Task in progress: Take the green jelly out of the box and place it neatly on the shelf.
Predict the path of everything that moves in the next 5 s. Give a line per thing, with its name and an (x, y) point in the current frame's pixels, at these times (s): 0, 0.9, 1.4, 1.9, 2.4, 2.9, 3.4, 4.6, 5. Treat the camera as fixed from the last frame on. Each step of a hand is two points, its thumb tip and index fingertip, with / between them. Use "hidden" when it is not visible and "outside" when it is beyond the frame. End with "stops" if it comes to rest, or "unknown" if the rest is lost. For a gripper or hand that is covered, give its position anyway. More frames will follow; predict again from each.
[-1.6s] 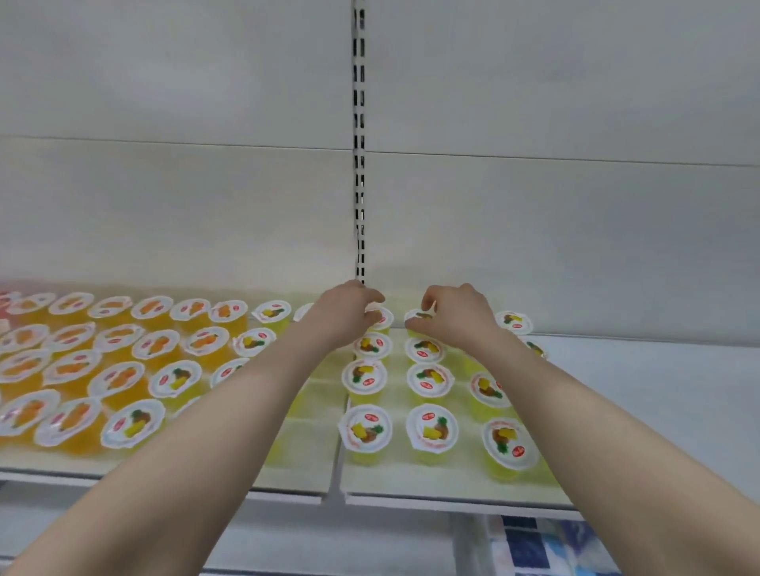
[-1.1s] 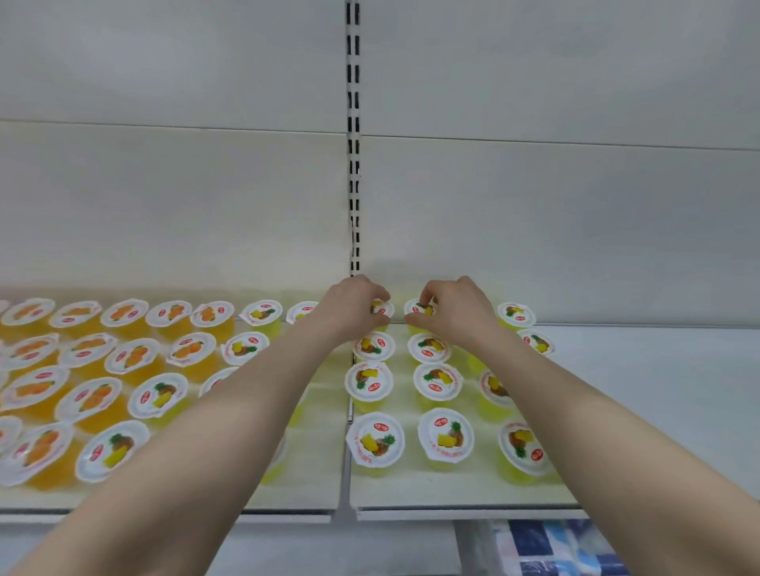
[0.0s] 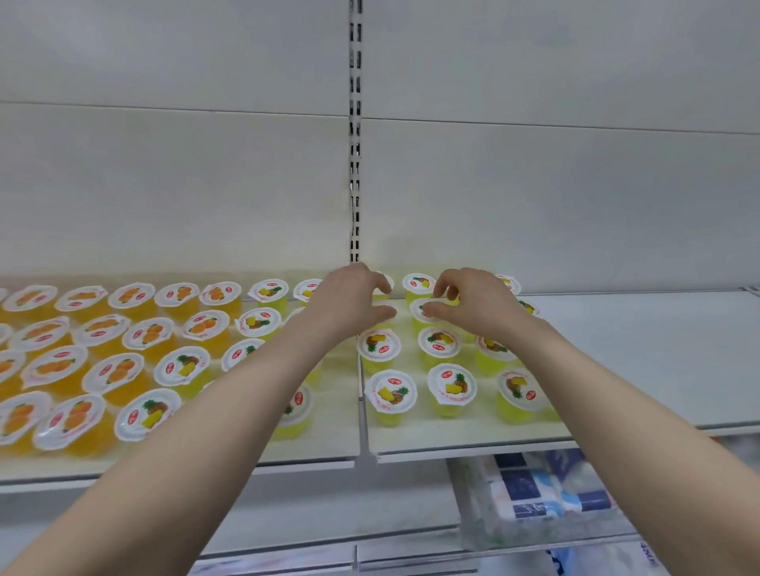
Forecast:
green jelly cup: (147, 416) (147, 416) (147, 416) (147, 416) (147, 416) (147, 416) (223, 406) (244, 412) (244, 412)
green jelly cup: (292, 406) (292, 406) (292, 406) (292, 406) (293, 399) (287, 405) (286, 401) (316, 407) (316, 407)
green jelly cup: (182, 367) (182, 367) (182, 367) (182, 367) (182, 367) (182, 367) hidden (266, 351) (267, 354)
green jelly cup: (242, 356) (242, 356) (242, 356) (242, 356) (242, 356) (242, 356) hidden (301, 356) (316, 353)
left hand: (397, 307)/(390, 288) (420, 398)/(403, 368) (399, 414)/(400, 374) (407, 427)/(405, 376) (302, 403)/(301, 364) (275, 378)/(285, 367) (234, 437)/(237, 380) (264, 365)/(265, 330) (267, 364)/(266, 346)
right hand: (422, 305)/(436, 297) (435, 370)/(454, 366) (436, 412)/(442, 378) (430, 409)/(443, 378) (359, 355)/(380, 334) (352, 348)/(374, 330) (265, 430)/(284, 391) (284, 359)/(310, 342) (297, 351)/(323, 340)

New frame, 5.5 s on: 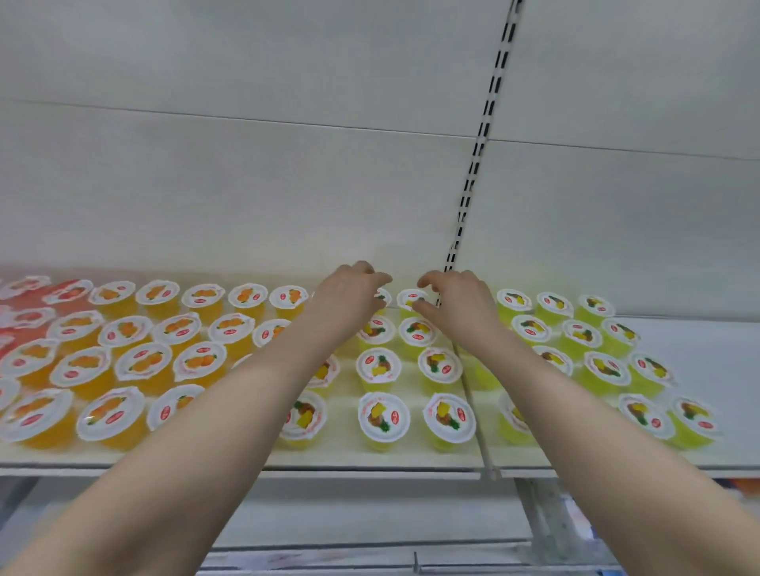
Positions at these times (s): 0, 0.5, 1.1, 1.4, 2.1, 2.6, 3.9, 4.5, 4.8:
left hand: (382, 295)/(388, 272) (389, 298)/(386, 280) (391, 321)/(386, 302) (392, 333)/(392, 308) (403, 372)/(389, 347) (403, 375)/(399, 338) (247, 443)/(254, 396) (234, 386)/(242, 367) (262, 379)/(272, 358)
right hand: (415, 299)/(421, 283) (412, 297)/(420, 287) (405, 327)/(415, 312) (416, 331)/(424, 310) (415, 373)/(434, 347) (420, 366)/(440, 346) (302, 446)/(312, 405) (296, 372)/(314, 354) (292, 372)/(309, 364)

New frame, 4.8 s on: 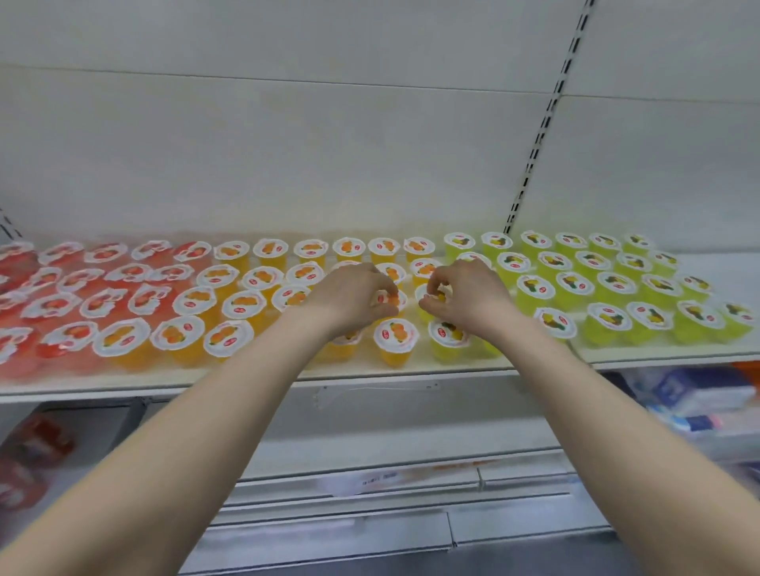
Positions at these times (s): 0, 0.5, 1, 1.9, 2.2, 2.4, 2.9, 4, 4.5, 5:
left hand: (401, 304)/(398, 290) (391, 249)/(389, 236) (389, 250)/(389, 233) (401, 280)/(400, 258) (402, 274)/(399, 251) (404, 270)/(401, 253) (409, 306)/(402, 283) (310, 352)/(310, 317) (306, 357)/(310, 316) (301, 252)/(302, 240)
right hand: (422, 298)/(430, 293) (427, 243)/(430, 236) (409, 245)/(416, 238) (418, 271)/(426, 258) (424, 266)/(430, 255) (426, 280)/(433, 272) (422, 303)/(430, 282) (322, 356)/(343, 323) (325, 353)/(346, 326) (342, 254)/(349, 240)

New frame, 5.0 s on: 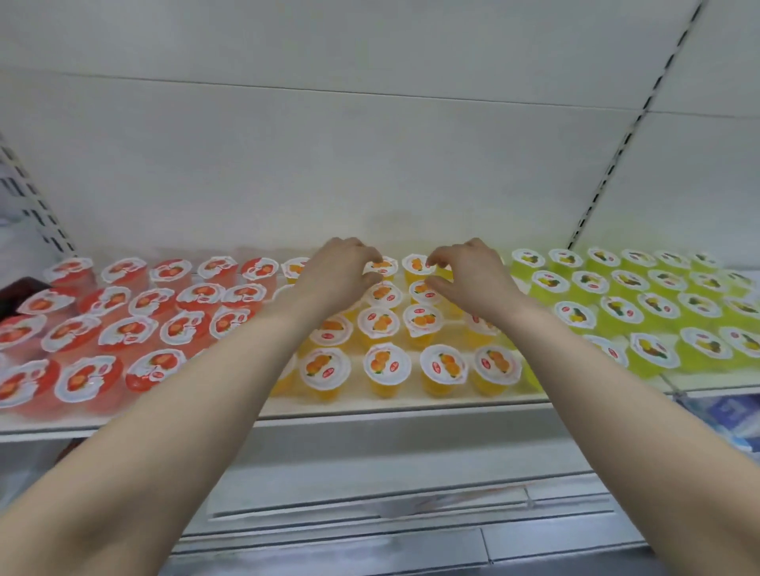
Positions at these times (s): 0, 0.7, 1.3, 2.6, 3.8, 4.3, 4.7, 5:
left hand: (383, 272)/(379, 258) (384, 267)/(379, 251) (392, 282)/(390, 267) (387, 317)/(386, 311) (396, 288)/(386, 272) (391, 328)/(389, 313) (359, 321)/(356, 314) (342, 391)/(335, 357)
right hand: (427, 275)/(429, 259) (403, 264)/(410, 254) (414, 281)/(430, 272) (415, 328)/(431, 310) (418, 291)/(428, 279) (412, 327)/(428, 307) (399, 326)/(408, 321) (367, 390)/(385, 355)

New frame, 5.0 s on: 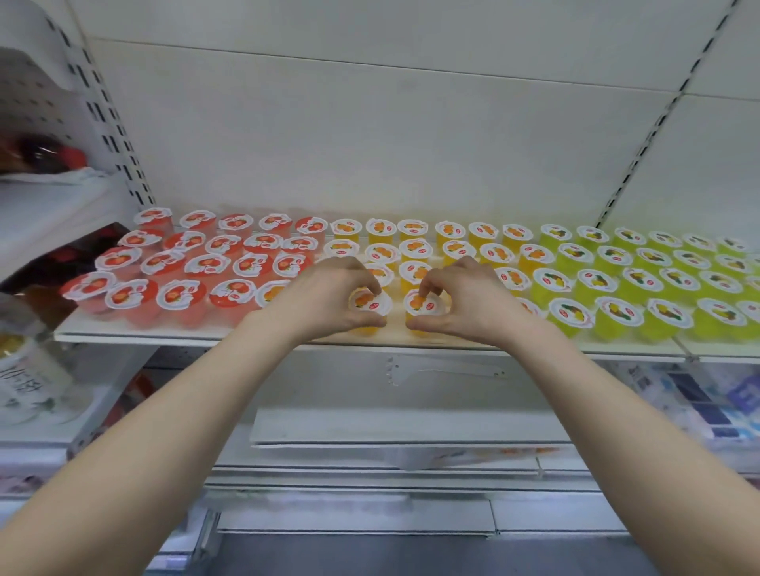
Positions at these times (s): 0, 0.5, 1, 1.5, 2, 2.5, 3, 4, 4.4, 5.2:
left hand: (386, 318)/(379, 294) (368, 325)/(371, 289) (328, 311)/(319, 287) (330, 311)/(317, 294) (344, 229)/(341, 215) (352, 227)/(348, 219) (350, 223)/(349, 211) (350, 240)/(351, 220) (340, 269)/(340, 255) (271, 220)/(271, 207)
right hand: (408, 320)/(423, 296) (401, 303)/(415, 284) (357, 322)/(368, 294) (357, 313)/(371, 292) (391, 233)/(392, 221) (369, 231)/(374, 220) (375, 225)/(380, 211) (365, 243)/(375, 236) (352, 277)/(369, 258) (321, 224)/(326, 214)

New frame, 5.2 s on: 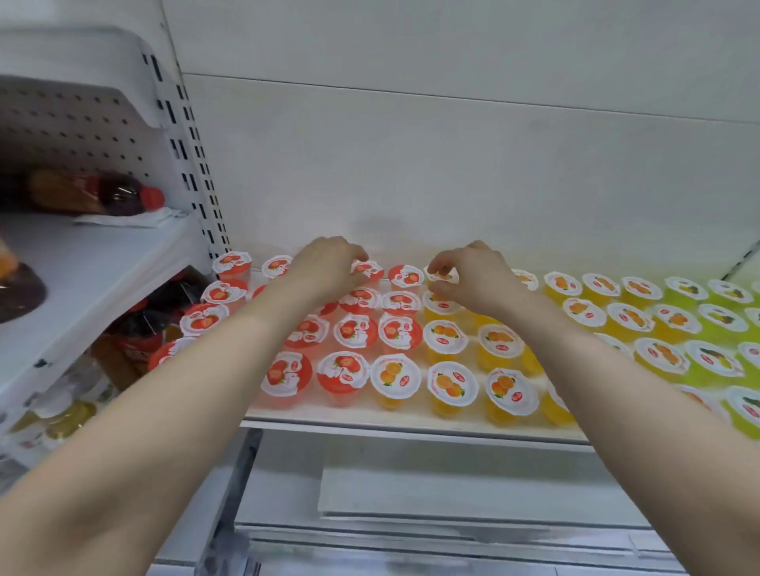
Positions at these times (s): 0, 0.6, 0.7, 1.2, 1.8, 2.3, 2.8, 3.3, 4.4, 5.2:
red jelly cup: (285, 376) (285, 376) (285, 376) (285, 376) (285, 376) (285, 376) (285, 376) (285, 376) (291, 368) (301, 373)
left hand: (368, 273)/(364, 256) (375, 267)/(367, 252) (374, 265)/(365, 255) (366, 274)/(361, 261) (370, 303)/(372, 284) (362, 333)/(366, 314) (362, 340)/(365, 316) (367, 345)/(360, 332) (286, 396)/(280, 363) (277, 277)/(277, 255)
right hand: (427, 280)/(428, 267) (385, 270)/(394, 259) (384, 271)/(395, 259) (392, 268)/(401, 259) (384, 298)/(398, 285) (385, 327)/(397, 314) (373, 336)/(394, 319) (385, 352)/(392, 343) (323, 399)/(336, 364) (325, 283)/(331, 274)

